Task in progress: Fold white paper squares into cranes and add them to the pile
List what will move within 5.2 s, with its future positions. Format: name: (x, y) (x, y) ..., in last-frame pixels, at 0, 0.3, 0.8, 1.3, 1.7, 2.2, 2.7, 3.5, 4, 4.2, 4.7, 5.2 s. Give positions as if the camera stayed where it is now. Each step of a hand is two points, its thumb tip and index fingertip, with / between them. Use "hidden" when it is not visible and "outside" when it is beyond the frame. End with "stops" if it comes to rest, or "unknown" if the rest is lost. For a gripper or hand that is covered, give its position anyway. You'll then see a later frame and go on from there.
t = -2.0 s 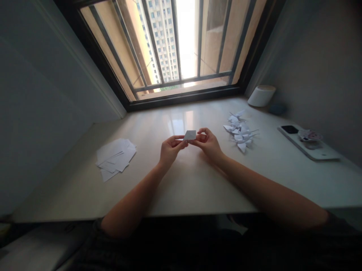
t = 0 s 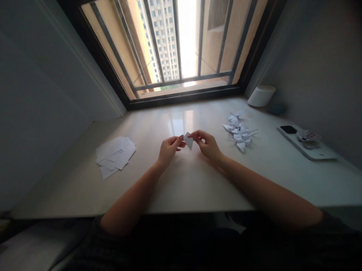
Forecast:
partly folded white paper crane: (189, 141) (188, 139) (188, 138) (184, 135) (185, 134) (182, 135) (183, 135) (183, 138) (188, 142) (190, 144) (189, 145) (186, 144)
left hand: (184, 137)/(186, 141) (183, 137)/(184, 140) (183, 137)/(185, 139) (180, 135)/(182, 138) (184, 138)/(178, 127) (185, 138)/(180, 127) (186, 141)/(182, 128) (183, 138)/(181, 128) (190, 145)/(189, 131) (193, 147)/(192, 134) (192, 146)/(191, 135) (190, 146)/(189, 132)
right hand: (193, 137)/(189, 138) (191, 138)/(189, 134) (194, 136)/(192, 132) (187, 144)/(187, 141) (188, 139)/(189, 139) (188, 141)/(187, 141) (186, 143)/(188, 143) (191, 140)/(190, 139) (190, 143)/(188, 136) (192, 143)/(187, 136) (193, 142)/(186, 140) (193, 139)/(192, 137)

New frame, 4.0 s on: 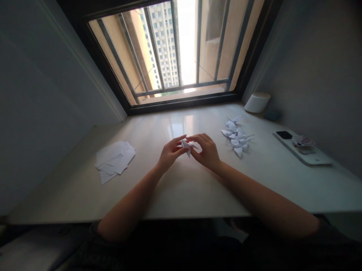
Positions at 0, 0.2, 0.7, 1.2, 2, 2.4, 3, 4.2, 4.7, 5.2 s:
left hand: (188, 149)/(187, 136) (191, 152)/(190, 139) (191, 151)/(189, 140) (188, 151)/(187, 137) (182, 145)/(179, 133) (183, 146)/(181, 134) (183, 146)/(183, 136) (182, 145)/(180, 137) (181, 143)/(180, 136) (184, 146)/(184, 139)

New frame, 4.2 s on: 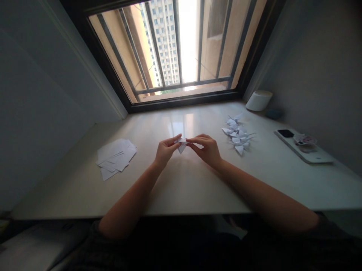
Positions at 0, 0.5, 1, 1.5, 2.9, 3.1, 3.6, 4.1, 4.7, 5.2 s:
partly folded white paper crane: (182, 145) (182, 145) (185, 147) (184, 143) (189, 143) stops
left hand: (183, 143)/(181, 135) (182, 141)/(181, 134) (185, 143)/(185, 136) (184, 143)/(183, 135) (188, 147)/(189, 140) stops
right hand: (188, 144)/(186, 141) (189, 144)/(185, 140) (188, 145)/(185, 141) (188, 142)/(187, 137) stops

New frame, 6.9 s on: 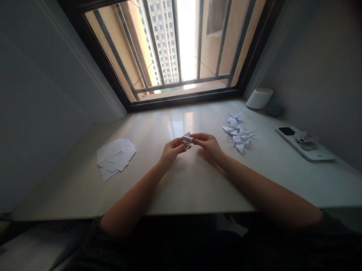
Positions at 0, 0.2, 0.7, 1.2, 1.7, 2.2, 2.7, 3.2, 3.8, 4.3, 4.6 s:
left hand: (189, 145)/(189, 140) (187, 142)/(186, 138) (184, 140)/(184, 138) (188, 142)/(188, 140) (187, 142)/(187, 144) (184, 140)/(184, 142) (184, 140)/(185, 140) (180, 136)/(183, 138) (173, 133)/(179, 139) (186, 141)/(186, 143) (182, 138)/(183, 146)
right hand: (191, 140)/(190, 137) (191, 140)/(190, 137) (191, 137)/(190, 136) (191, 139)/(189, 137) (189, 142)/(184, 138) (187, 143)/(186, 147) (186, 147)/(185, 148) (186, 146)/(185, 148) (184, 147)/(184, 150) (187, 143)/(186, 146) (185, 145)/(185, 148)

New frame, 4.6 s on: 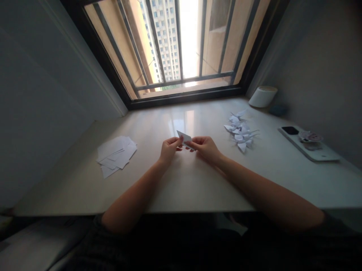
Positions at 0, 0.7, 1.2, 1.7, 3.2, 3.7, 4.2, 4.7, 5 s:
left hand: (183, 137)/(184, 145) (179, 133)/(181, 133) (187, 139)/(188, 142) (179, 133)/(187, 141) (183, 136)/(186, 138) (184, 136)/(186, 139) (182, 135)/(184, 138) (179, 133)/(181, 137) (183, 135)/(184, 131)
right hand: (186, 143)/(186, 146) (187, 143)/(187, 146) (185, 145)/(184, 147) (185, 146)/(184, 148) (190, 140)/(188, 134) (193, 136)/(193, 134) (189, 141)/(188, 134) (188, 144)/(185, 140) (190, 140)/(188, 140)

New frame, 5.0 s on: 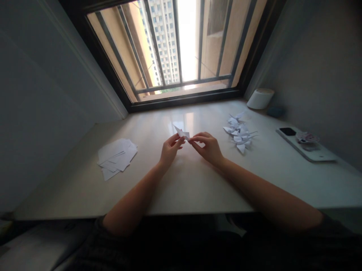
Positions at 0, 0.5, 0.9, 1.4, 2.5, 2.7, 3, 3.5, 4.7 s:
partly folded white paper crane: (182, 134) (182, 135) (182, 136) (182, 136) (182, 137) (183, 136) (184, 138) (189, 142) (187, 137)
left hand: (183, 137)/(184, 133) (186, 140)/(183, 132) (184, 139)/(183, 132) (184, 139)/(183, 133) (185, 141)/(183, 133) (187, 141)/(184, 133) (188, 142)/(185, 134) (191, 146)/(192, 143) (191, 146)/(191, 139)
right hand: (190, 142)/(188, 142) (188, 144)/(189, 144) (188, 143)/(189, 143) (189, 141)/(188, 140) (190, 144)/(187, 143) (190, 144)/(188, 144) (193, 143)/(192, 141) (192, 143)/(187, 137) (195, 139)/(191, 132)

